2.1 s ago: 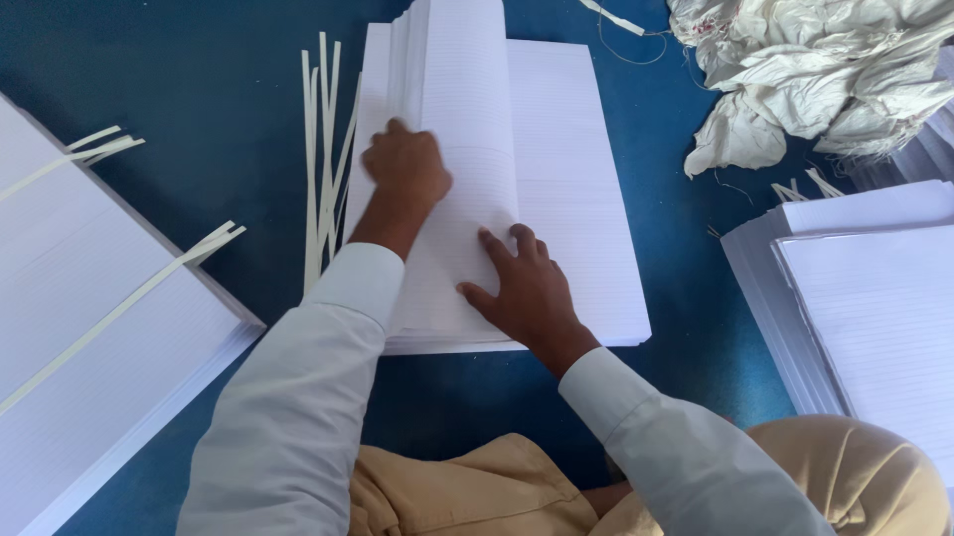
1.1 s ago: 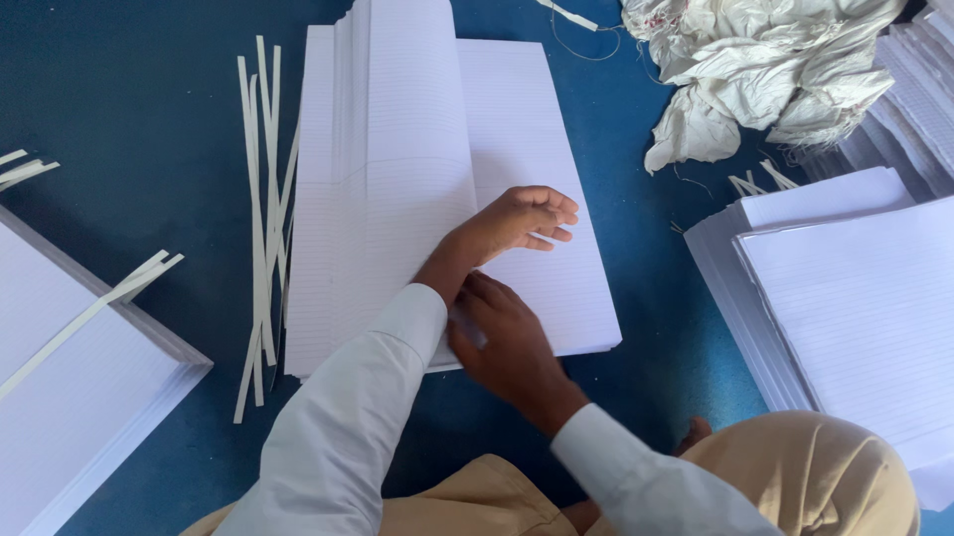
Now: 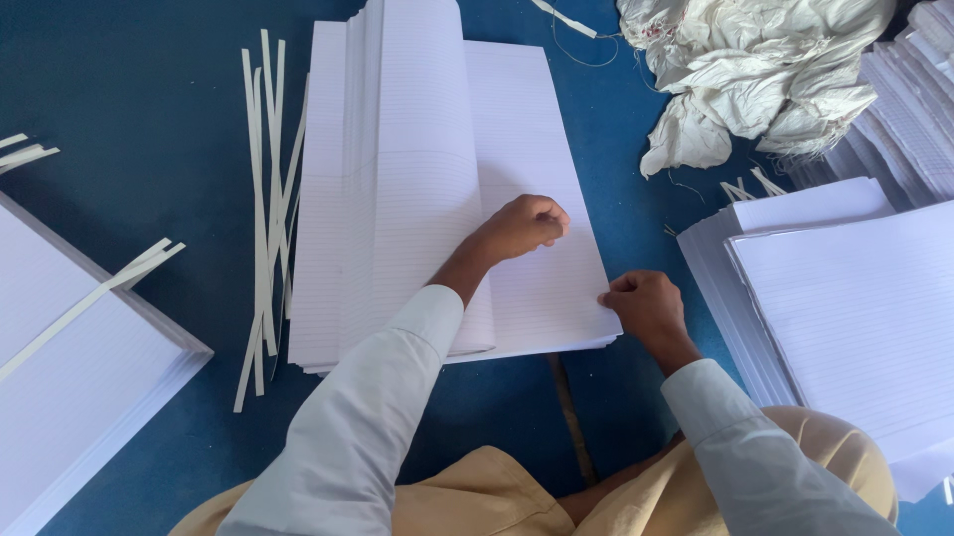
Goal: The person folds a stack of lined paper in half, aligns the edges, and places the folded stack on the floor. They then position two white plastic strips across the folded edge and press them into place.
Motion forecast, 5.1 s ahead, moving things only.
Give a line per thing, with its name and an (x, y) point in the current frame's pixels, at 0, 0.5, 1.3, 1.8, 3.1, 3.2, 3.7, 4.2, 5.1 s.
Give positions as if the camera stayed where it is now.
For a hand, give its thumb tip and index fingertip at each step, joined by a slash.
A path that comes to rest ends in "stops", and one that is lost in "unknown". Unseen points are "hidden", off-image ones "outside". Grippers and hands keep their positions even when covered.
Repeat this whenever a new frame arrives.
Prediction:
left hand: (566, 228)/(565, 230) (561, 229)/(558, 218) (552, 195)/(542, 202) (529, 164)/(532, 193) (522, 167)/(524, 187) (526, 167)/(525, 186) (556, 187)/(532, 188) (559, 202)/(535, 188) (551, 205)/(537, 192)
right hand: (602, 299)/(610, 298) (604, 299)/(615, 321) (605, 297)/(628, 327) (556, 320)/(578, 335) (578, 344)/(592, 351) (581, 343)/(587, 346) stops

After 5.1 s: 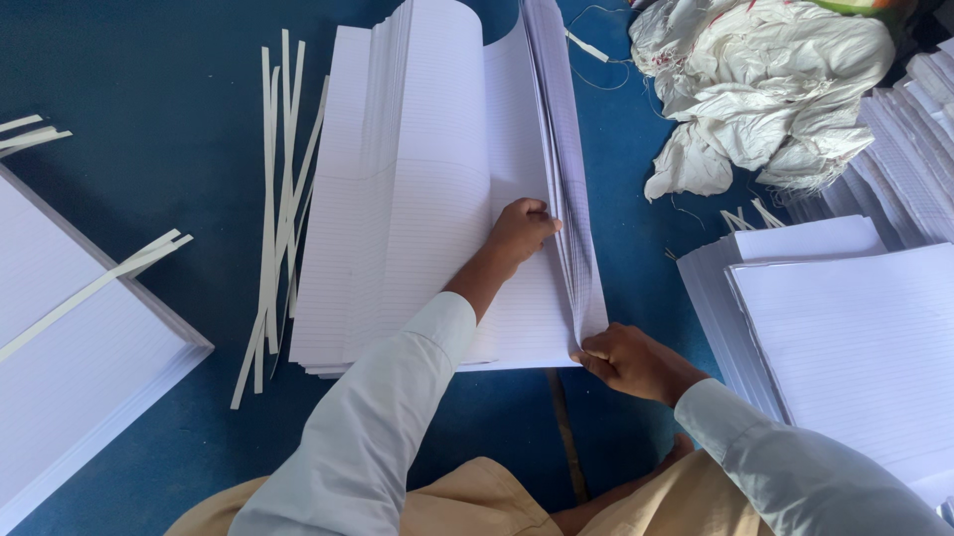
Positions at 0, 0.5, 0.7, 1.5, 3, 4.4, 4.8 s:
left hand: (560, 222)/(545, 209) (570, 220)/(554, 223) (572, 221)/(553, 219) (555, 226)/(547, 239) (575, 222)/(549, 214) stops

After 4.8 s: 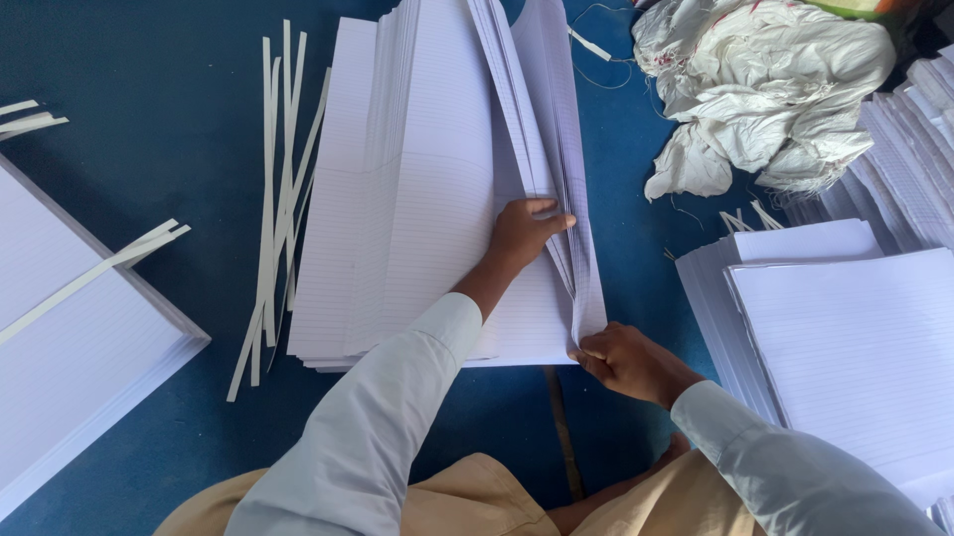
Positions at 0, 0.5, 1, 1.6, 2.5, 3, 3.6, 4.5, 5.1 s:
left hand: (573, 221)/(552, 203) (565, 221)/(552, 204) (557, 222)/(555, 191) (575, 220)/(553, 199) (559, 225)/(548, 196) (553, 223)/(555, 200) (575, 225)/(553, 201) (557, 227)/(557, 186) (582, 224)/(556, 196)

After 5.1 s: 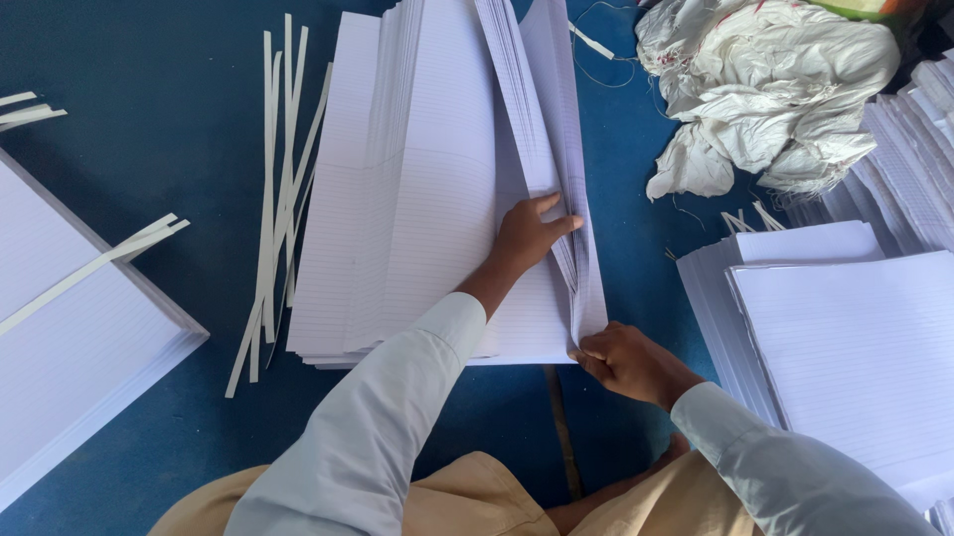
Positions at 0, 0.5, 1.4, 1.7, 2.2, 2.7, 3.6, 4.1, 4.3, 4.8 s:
left hand: (584, 221)/(557, 193) (577, 222)/(556, 193) (569, 212)/(558, 200) (581, 222)/(558, 201) (575, 221)/(557, 198) (565, 220)/(556, 199) (567, 212)/(563, 196) (579, 218)/(559, 194) (578, 218)/(559, 195) (565, 224)/(553, 166)

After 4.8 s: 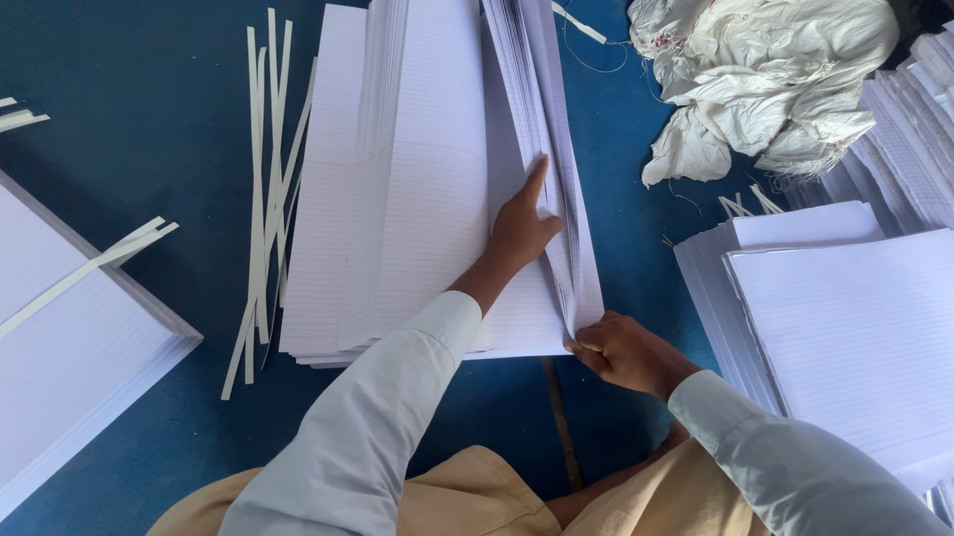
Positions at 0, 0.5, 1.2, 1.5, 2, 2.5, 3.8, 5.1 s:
left hand: (558, 219)/(545, 161) (561, 208)/(553, 188) (567, 213)/(552, 190) (550, 220)/(543, 168) (566, 207)/(552, 191) stops

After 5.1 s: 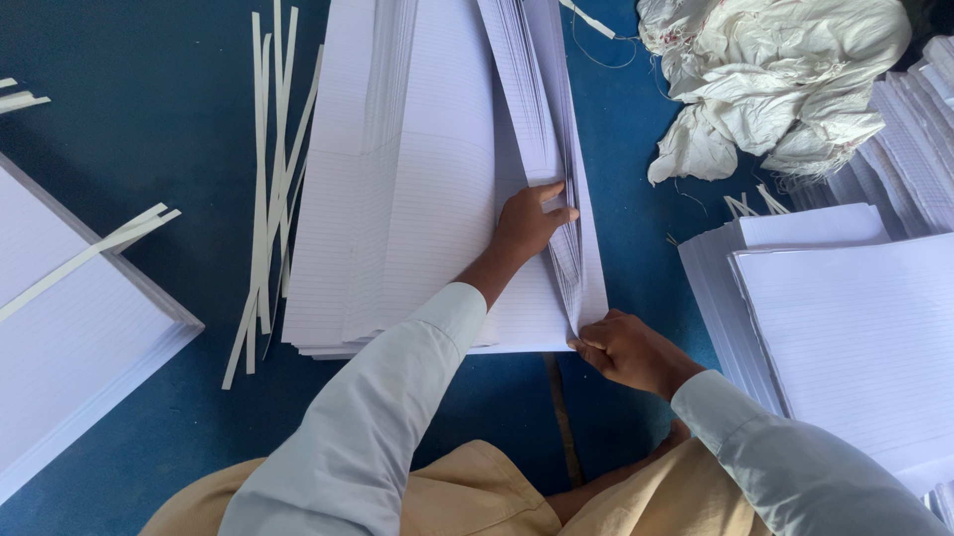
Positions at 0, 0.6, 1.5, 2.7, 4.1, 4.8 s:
stack of lined paper: (474, 173) (475, 173) (475, 172) (469, 185) (478, 202) (483, 187)
left hand: (578, 213)/(561, 183) (562, 210)/(564, 190) (577, 214)/(565, 189) (563, 198)/(542, 212) (448, 171)/(429, 129) (589, 226)/(586, 224)
right hand: (577, 350)/(579, 351) (577, 348)/(584, 353) (576, 348)/(581, 351) (592, 279)/(577, 273) (477, 353)/(478, 288) (482, 340)/(485, 291)

